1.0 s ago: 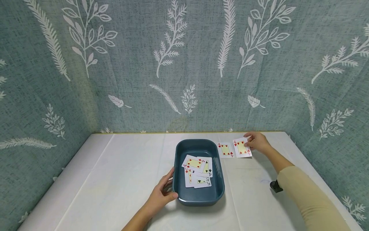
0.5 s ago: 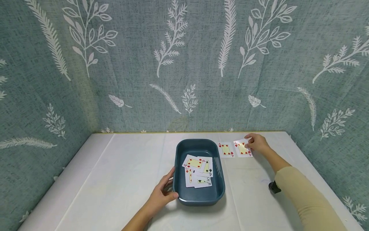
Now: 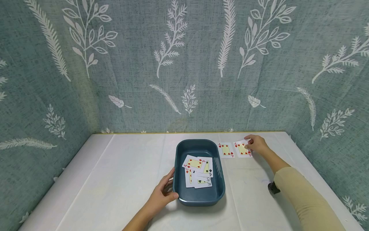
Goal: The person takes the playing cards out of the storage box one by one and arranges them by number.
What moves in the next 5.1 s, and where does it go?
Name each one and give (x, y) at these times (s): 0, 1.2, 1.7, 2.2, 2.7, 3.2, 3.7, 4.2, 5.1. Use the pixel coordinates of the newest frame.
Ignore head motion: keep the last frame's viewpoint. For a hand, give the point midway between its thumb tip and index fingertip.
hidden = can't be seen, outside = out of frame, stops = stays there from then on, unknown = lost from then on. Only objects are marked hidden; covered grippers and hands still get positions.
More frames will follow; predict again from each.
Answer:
right hand: (239, 143) (239, 144) (230, 141) (222, 139) (213, 141) (198, 144) (190, 150) (185, 157) (185, 160)

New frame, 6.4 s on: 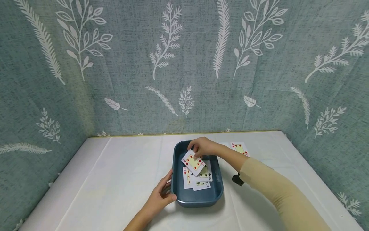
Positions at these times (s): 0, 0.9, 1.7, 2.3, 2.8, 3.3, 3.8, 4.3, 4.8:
four of diamonds playing card: (194, 162) (198, 154) (214, 147) (228, 141) (239, 138) (249, 138) (256, 140) (257, 146) (256, 147)
right hand: (186, 154) (194, 144) (211, 137) (225, 132) (237, 130) (247, 130) (254, 133) (254, 138) (253, 140)

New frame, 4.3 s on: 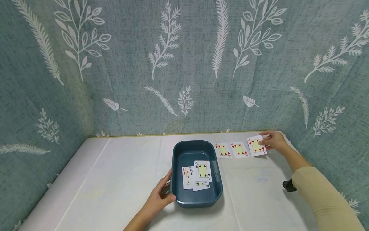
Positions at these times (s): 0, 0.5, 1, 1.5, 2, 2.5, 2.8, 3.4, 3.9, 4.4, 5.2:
right hand: (254, 138) (252, 140) (252, 141) (252, 142) (253, 142) (244, 138) (238, 137) (226, 137) (213, 142) (201, 149) (191, 162)

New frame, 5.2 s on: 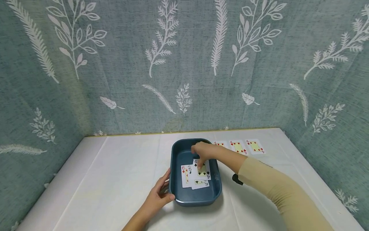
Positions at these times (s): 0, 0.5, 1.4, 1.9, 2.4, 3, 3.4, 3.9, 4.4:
four of spades playing card: (202, 169) (201, 169) (194, 163) (189, 157) (192, 149) (205, 142) (214, 139) (225, 137) (240, 132)
right hand: (190, 161) (195, 165) (189, 156) (186, 149) (192, 141) (205, 134) (215, 132) (227, 130) (241, 126)

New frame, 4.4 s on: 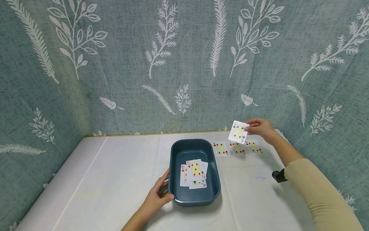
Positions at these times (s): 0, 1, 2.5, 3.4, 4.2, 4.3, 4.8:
four of spades playing card: (239, 132) (265, 135) (273, 144) (269, 145) stops
right hand: (240, 127) (265, 129) (271, 137) (267, 138) (266, 139) (264, 138) (256, 134)

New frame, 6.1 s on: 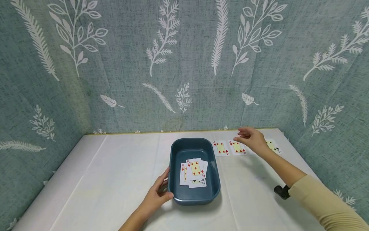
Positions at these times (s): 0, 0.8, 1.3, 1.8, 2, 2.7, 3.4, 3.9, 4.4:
five of diamonds playing card: (195, 168) (195, 168) (195, 168) (195, 168) (196, 168) (193, 170) (186, 169) (184, 167) (186, 162)
right hand: (230, 134) (208, 141) (194, 149) (188, 159) (188, 163) (187, 168) (183, 164) (181, 158) (185, 153)

